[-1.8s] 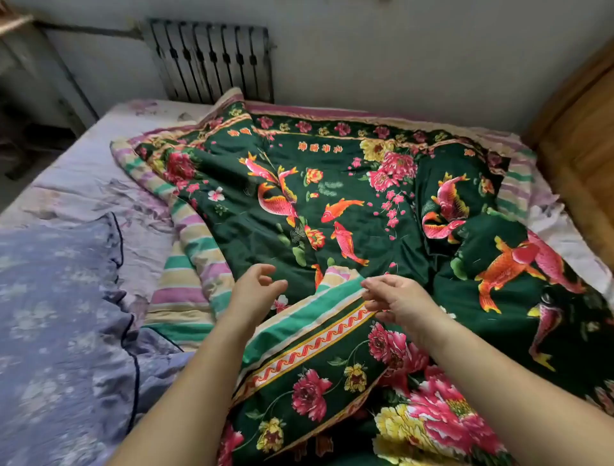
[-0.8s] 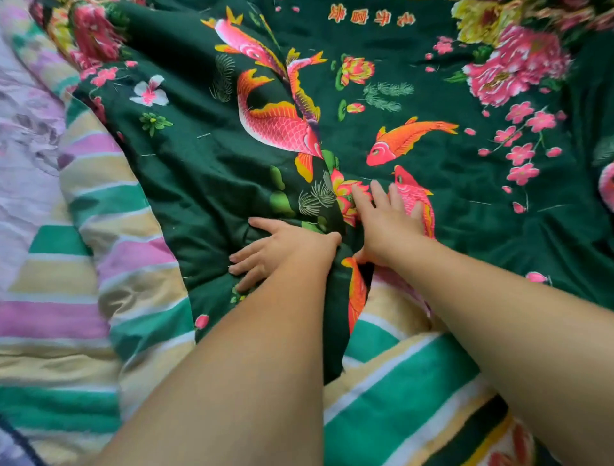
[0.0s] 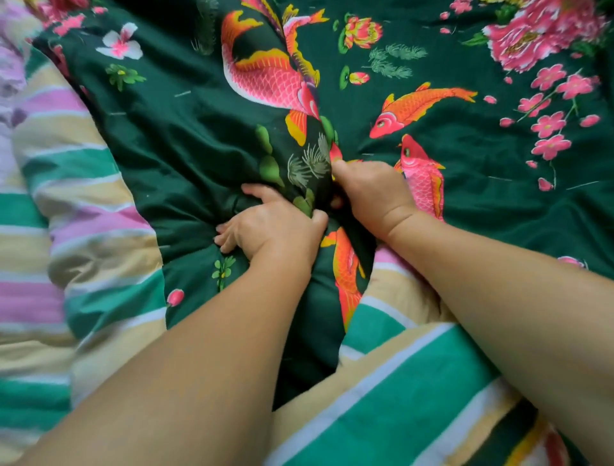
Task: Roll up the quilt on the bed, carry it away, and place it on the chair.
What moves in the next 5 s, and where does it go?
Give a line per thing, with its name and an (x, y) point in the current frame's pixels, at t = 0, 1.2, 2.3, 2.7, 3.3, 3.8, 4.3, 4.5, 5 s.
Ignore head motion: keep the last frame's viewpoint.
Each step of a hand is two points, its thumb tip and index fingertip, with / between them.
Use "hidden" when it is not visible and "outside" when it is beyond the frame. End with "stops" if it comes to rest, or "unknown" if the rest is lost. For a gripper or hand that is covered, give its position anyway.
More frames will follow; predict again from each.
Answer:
green koi and floral quilt: (336, 207) (344, 217) hidden hidden hidden outside hidden hidden hidden
left hand: (312, 206)/(239, 184) (306, 207)/(274, 213) unknown
right hand: (338, 194)/(346, 189) (333, 165)/(344, 174) unknown

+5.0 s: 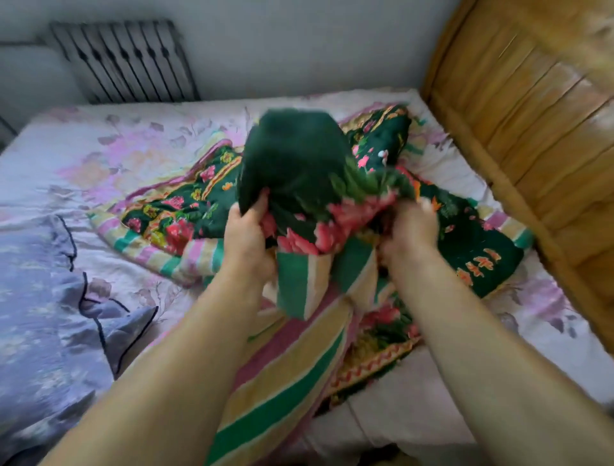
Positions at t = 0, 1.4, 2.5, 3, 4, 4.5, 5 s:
green koi and floral quilt: (312, 235) (363, 199) (354, 208) (345, 224) (282, 245) (280, 233) (288, 221)
left hand: (272, 194)/(274, 188) (364, 228)/(331, 205) (348, 221)/(325, 211) (341, 231)/(330, 238) (277, 293)/(276, 284) (234, 236)/(230, 228) (247, 176)/(236, 177)
right hand: (378, 201)/(381, 190) (402, 159)/(408, 167) (396, 187)/(398, 182) (394, 203)/(397, 200) (288, 251)/(323, 221) (293, 250)/(312, 226) (306, 239)/(313, 218)

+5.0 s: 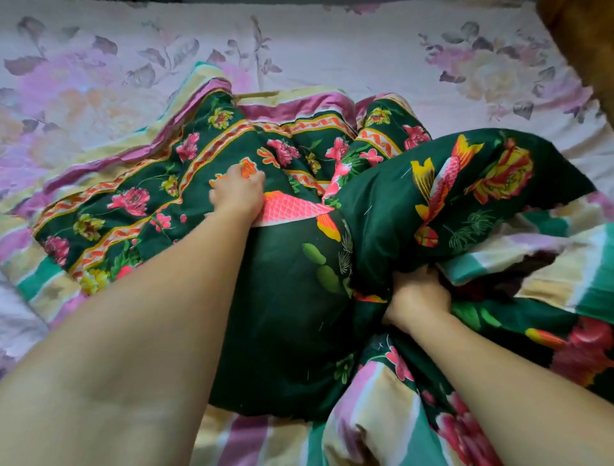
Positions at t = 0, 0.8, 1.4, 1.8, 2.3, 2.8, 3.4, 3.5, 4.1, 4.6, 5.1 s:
green koi and floral quilt: (341, 269) (349, 264) (355, 290) outside outside (443, 448) outside outside outside (407, 441) outside
left hand: (261, 171)/(238, 168) (303, 200)/(284, 155) (287, 250)/(269, 248) (378, 445)/(348, 461) outside/(360, 427) outside/(354, 400) outside outside outside outside/(342, 409) outside
right hand: (374, 308)/(385, 260) (366, 284)/(383, 245) (375, 314)/(378, 268) outside outside outside outside/(477, 453) outside outside outside/(414, 416) outside

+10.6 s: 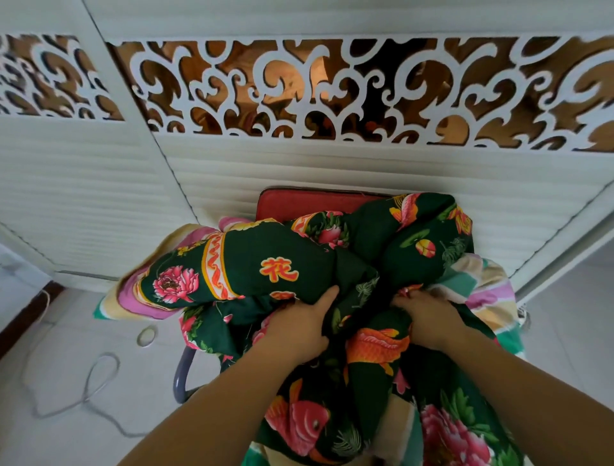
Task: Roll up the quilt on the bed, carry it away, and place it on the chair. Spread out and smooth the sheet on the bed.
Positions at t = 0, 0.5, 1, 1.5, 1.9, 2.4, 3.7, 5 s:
green koi and floral quilt: (345, 322) (339, 313) (312, 263) (335, 271) (330, 286) (334, 298) hidden hidden
left hand: (327, 334)/(338, 278) (306, 277)/(302, 230) (280, 230)/(265, 207) (307, 255)/(290, 223) (301, 268)/(291, 235) (300, 277)/(287, 259) unknown
right hand: (395, 321)/(384, 297) (412, 201)/(396, 181) (332, 137)/(331, 128) (365, 267)/(355, 211) (356, 251)/(346, 226) (365, 253)/(358, 233) unknown

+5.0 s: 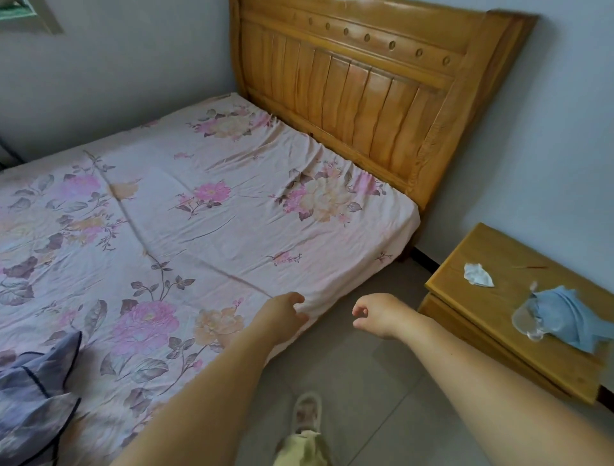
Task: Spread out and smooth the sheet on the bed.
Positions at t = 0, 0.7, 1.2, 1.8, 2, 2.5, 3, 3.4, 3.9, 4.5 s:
pale pink floral bed sheet: (163, 240) (163, 240) (246, 218) (246, 231) (246, 228) (264, 224) (271, 240) (270, 234) (243, 231) (230, 218)
left hand: (306, 313)/(302, 297) (337, 205)/(333, 207) (338, 217)/(333, 222) (343, 217)/(337, 220) (343, 213)/(337, 216) (346, 217)/(342, 218) (353, 245)/(355, 247) (353, 236)/(350, 238) (310, 216)/(304, 213) (302, 201)/(286, 190)
right hand: (352, 319)/(351, 311) (379, 207)/(374, 210) (361, 198)/(353, 205) (361, 202)/(361, 207) (363, 203)/(362, 208) (364, 192)/(355, 193) (382, 221)/(380, 227) (381, 216)/(369, 213) (323, 198)/(313, 200) (299, 179)/(291, 171)

